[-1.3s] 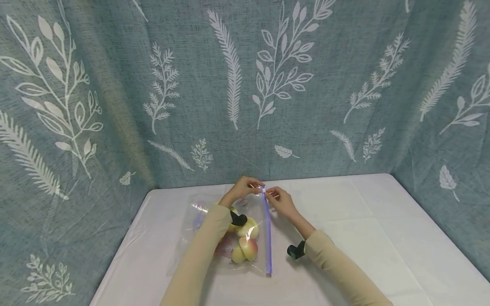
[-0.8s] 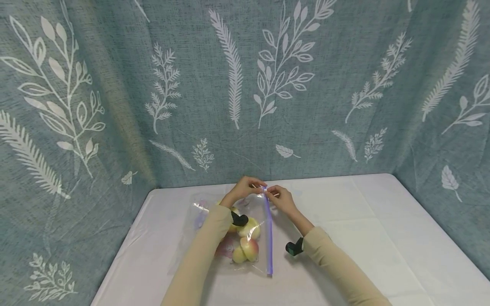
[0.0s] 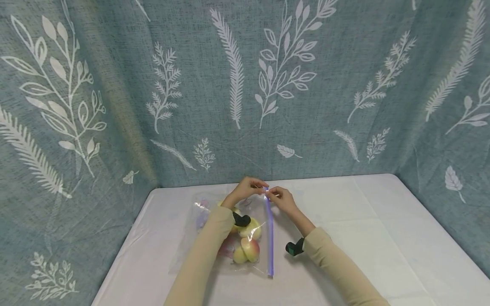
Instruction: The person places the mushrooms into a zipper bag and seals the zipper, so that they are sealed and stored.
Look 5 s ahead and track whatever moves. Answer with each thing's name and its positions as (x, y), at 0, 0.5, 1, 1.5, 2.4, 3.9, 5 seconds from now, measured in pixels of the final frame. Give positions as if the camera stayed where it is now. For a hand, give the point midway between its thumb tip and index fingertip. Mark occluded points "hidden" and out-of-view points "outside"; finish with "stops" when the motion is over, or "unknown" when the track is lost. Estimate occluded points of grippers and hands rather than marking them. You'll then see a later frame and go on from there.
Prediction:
right hand: (257, 192) (257, 191) (258, 192) (258, 195) (259, 201) (259, 209) (258, 216)

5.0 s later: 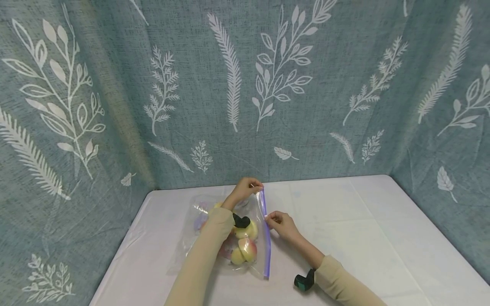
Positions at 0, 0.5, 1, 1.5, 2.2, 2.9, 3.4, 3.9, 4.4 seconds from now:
right hand: (256, 217) (256, 220) (257, 223) (256, 227) (256, 231) (257, 235) (257, 239) (258, 243) (258, 247)

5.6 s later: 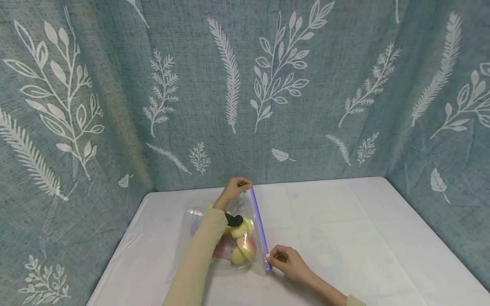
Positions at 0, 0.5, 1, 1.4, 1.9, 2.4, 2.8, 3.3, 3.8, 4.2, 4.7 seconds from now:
left hand: (242, 184) (242, 184) (242, 185) (243, 186) (244, 186) (244, 186) (244, 187) (241, 189) (237, 191) (234, 192) unknown

